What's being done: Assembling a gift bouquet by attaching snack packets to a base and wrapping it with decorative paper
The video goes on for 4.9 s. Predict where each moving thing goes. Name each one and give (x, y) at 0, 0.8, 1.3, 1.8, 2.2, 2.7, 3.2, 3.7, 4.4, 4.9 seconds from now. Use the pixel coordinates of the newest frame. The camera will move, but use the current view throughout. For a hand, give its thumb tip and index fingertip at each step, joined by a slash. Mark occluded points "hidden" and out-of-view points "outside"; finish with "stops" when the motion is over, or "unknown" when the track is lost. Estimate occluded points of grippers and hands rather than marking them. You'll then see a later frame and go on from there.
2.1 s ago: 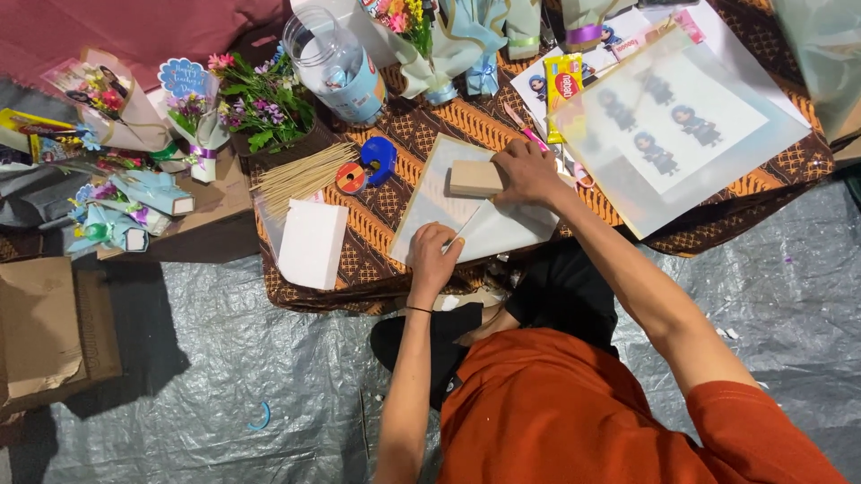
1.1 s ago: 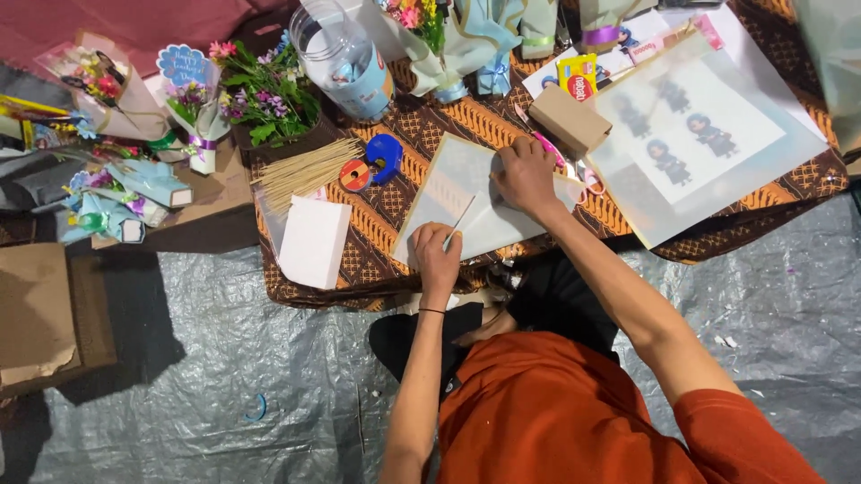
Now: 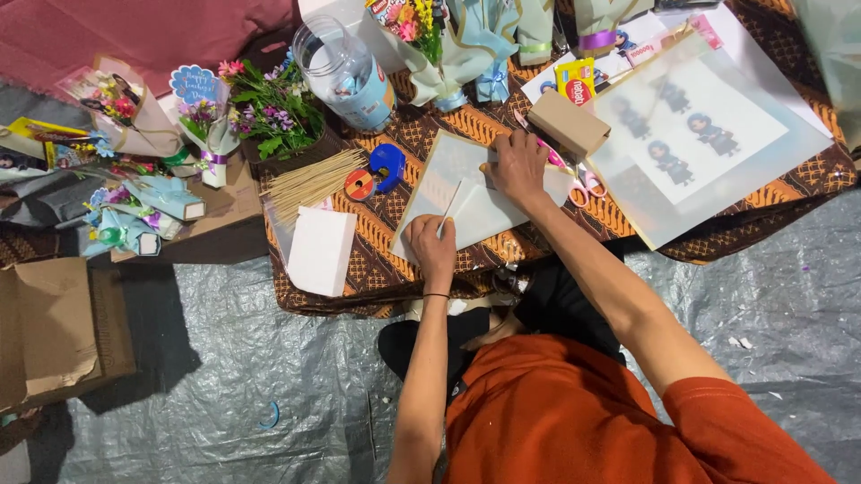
small brown cardboard block: (568, 125) (557, 119) (491, 215) (481, 223) (478, 227) (482, 222) (480, 222) (489, 220) (484, 223) (480, 222)
folded translucent gold-edged wrapping sheet: (474, 195) (473, 187) (472, 182) (471, 184) (471, 185) (473, 185) (477, 186) (485, 182) (484, 183) (473, 182)
left hand: (446, 221)/(445, 221) (441, 209)/(437, 211) (436, 200)/(430, 207) (439, 201)/(431, 210) (430, 200)/(429, 208) (416, 255)/(411, 249) (445, 223)/(443, 226) (458, 216)/(425, 182) (481, 245)/(470, 223) (466, 235)/(464, 229)
right hand: (488, 168)/(496, 149) (546, 146)/(573, 110) (487, 243)/(494, 208) (475, 255)/(477, 220) (474, 259)/(476, 222) (477, 251)/(480, 217) (470, 248)/(477, 218) (468, 227)/(487, 225) (473, 226)/(480, 219) (467, 237)/(465, 222)

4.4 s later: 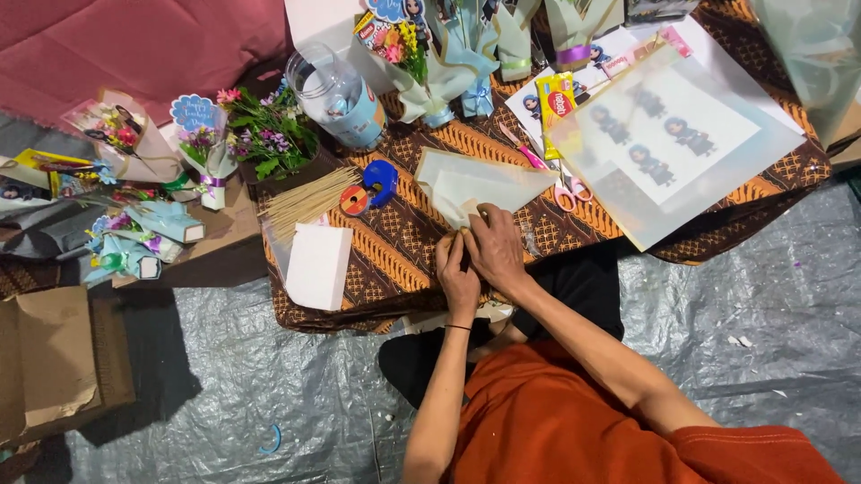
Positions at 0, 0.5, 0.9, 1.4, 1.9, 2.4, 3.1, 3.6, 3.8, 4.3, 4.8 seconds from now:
folded translucent gold-edged wrapping sheet: (474, 188) (464, 188) (463, 189) (462, 187) (464, 188) (463, 191) (449, 195) (457, 196) stops
left hand: (474, 248)/(463, 227) (460, 240)/(458, 234) (454, 231)/(460, 243) (464, 231)/(459, 232) (465, 229)/(458, 231) (469, 228)/(466, 243) (463, 229)/(467, 249) (460, 230)/(469, 245) (461, 233)/(472, 242) (459, 232)/(468, 242) (462, 235)/(462, 246)
right hand: (466, 229)/(472, 223) (460, 240)/(458, 225) (469, 243)/(461, 226) (478, 237)/(469, 225) (505, 214)/(536, 200) (487, 219)/(495, 212) (473, 224)/(479, 225) (479, 217)/(484, 227) (487, 217)/(494, 231) (483, 221)/(492, 229) (489, 215)/(484, 225)

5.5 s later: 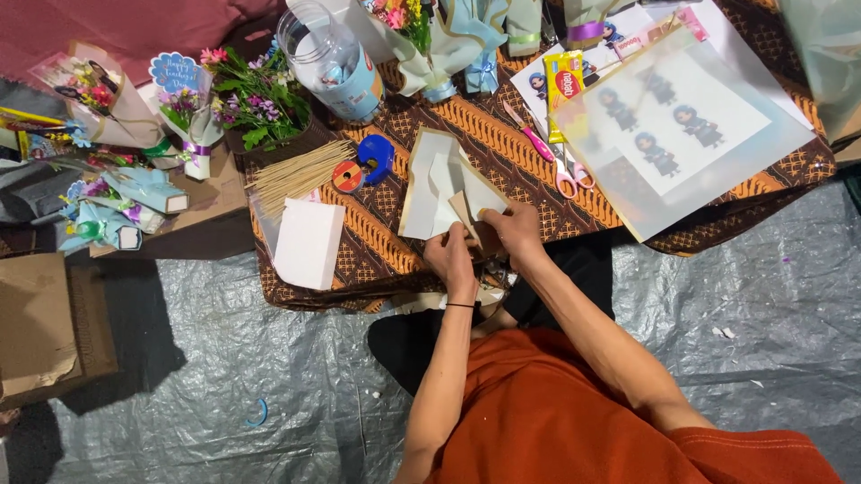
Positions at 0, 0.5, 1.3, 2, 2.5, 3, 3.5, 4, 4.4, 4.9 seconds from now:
left hand: (459, 222)/(457, 223) (457, 225)/(448, 214) (456, 224)/(461, 232) (464, 228)/(462, 240) (468, 231)/(458, 234) (471, 240)/(457, 238) (475, 230)/(456, 230) (473, 229)/(448, 231) (475, 236)/(456, 235) (468, 230)/(440, 219)
right hand: (481, 212)/(490, 208) (485, 211)/(492, 205) (486, 215)/(492, 212) (479, 220)/(489, 219) (476, 222)/(489, 224) (476, 224)/(491, 233) (480, 228)/(495, 244) (483, 231)/(492, 244) (486, 231)/(494, 233) (474, 238)/(482, 238)

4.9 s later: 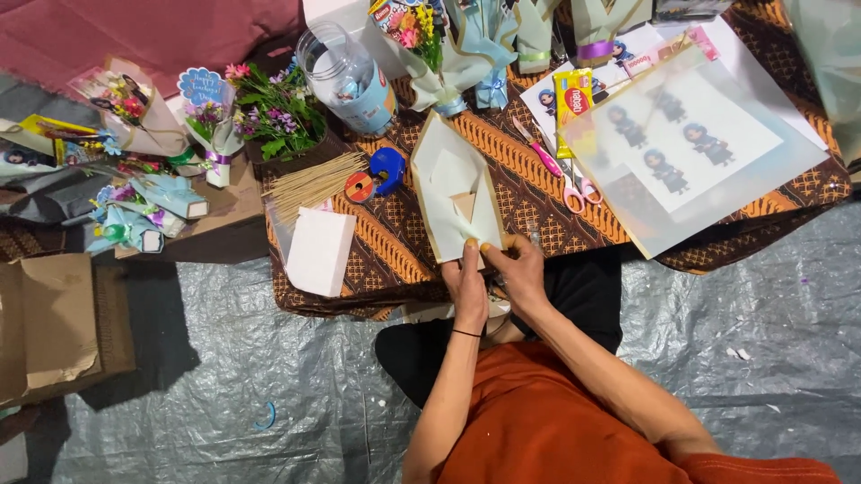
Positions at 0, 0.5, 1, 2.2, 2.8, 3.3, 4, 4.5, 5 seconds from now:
small brown cardboard block: (468, 227) (469, 228) (465, 233) (485, 231) (481, 203) (478, 201) (484, 207) (482, 213) (455, 195)
folded translucent gold-edged wrapping sheet: (455, 191) (454, 190) (451, 195) (484, 198) (484, 168) (480, 166) (487, 169) (482, 176) (456, 157)
left hand: (479, 239)/(453, 229) (482, 245)/(461, 230) (478, 247)/(468, 235) (490, 259)/(474, 241) (489, 232)/(466, 211) (482, 228)/(462, 210) (482, 231)/(460, 214) (476, 228)/(443, 216) (449, 209)/(426, 198)
right hand: (486, 248)/(493, 248) (483, 251)/(492, 249) (480, 254)/(488, 251) (490, 267)/(502, 260) (493, 236)/(506, 223) (508, 230)/(536, 195) (496, 203)/(499, 184) (496, 209)/(497, 191) (535, 206)/(531, 194)

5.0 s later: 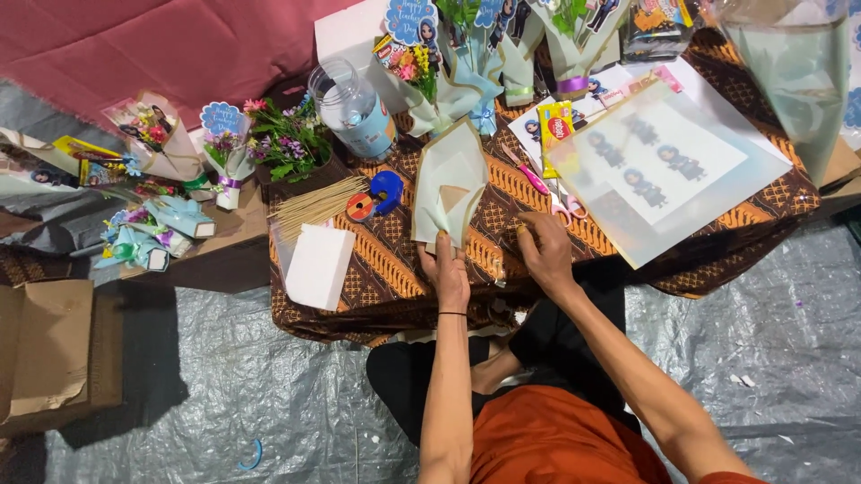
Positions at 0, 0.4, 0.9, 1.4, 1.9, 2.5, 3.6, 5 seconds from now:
small brown cardboard block: (449, 219) (449, 219) (450, 219) (443, 219) (444, 220) (448, 217) (427, 236) (381, 243)
folded translucent gold-edged wrapping sheet: (449, 186) (448, 186) (448, 185) (442, 186) (441, 187) (430, 182) (516, 182) (499, 196)
left hand: (444, 229)/(423, 224) (447, 230)/(423, 227) (451, 230)/(426, 224) (434, 237)/(434, 228) (434, 239)/(430, 230) (442, 230)/(429, 226) (411, 240)/(401, 236) (485, 246)/(491, 248)
right hand: (521, 227)/(517, 217) (511, 233)/(510, 226) (507, 235)/(507, 227) (510, 234)/(509, 225) (513, 236)/(509, 226) (494, 231)/(499, 218) (551, 215)/(557, 216) (505, 256)/(533, 219)

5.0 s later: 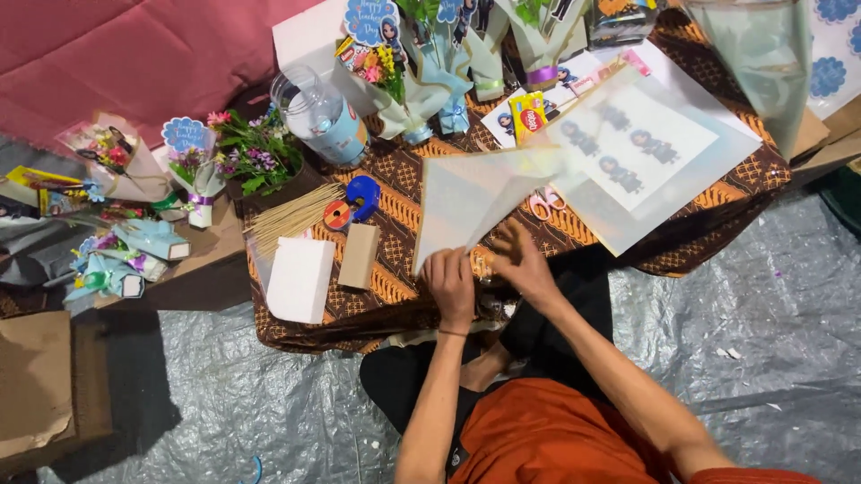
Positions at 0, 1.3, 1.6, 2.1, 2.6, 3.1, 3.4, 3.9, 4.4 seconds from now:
folded translucent gold-edged wrapping sheet: (474, 199) (463, 206) (458, 209) (452, 215) (445, 215) stops
left hand: (464, 250)/(469, 252) (501, 294)/(509, 253) (516, 290)/(511, 263) (494, 304)/(493, 309) (423, 268)/(427, 263) (426, 269)/(424, 264) (428, 271)/(419, 269) (424, 276)/(408, 252) (425, 280)/(413, 257)
right hand: (484, 260)/(510, 219) (485, 238)/(490, 208) (466, 244)/(466, 217) (442, 240)/(441, 217) (436, 255)/(426, 233) (437, 266)/(424, 246) (434, 267)/(423, 248) (428, 269)/(423, 247) (425, 272)/(422, 250)

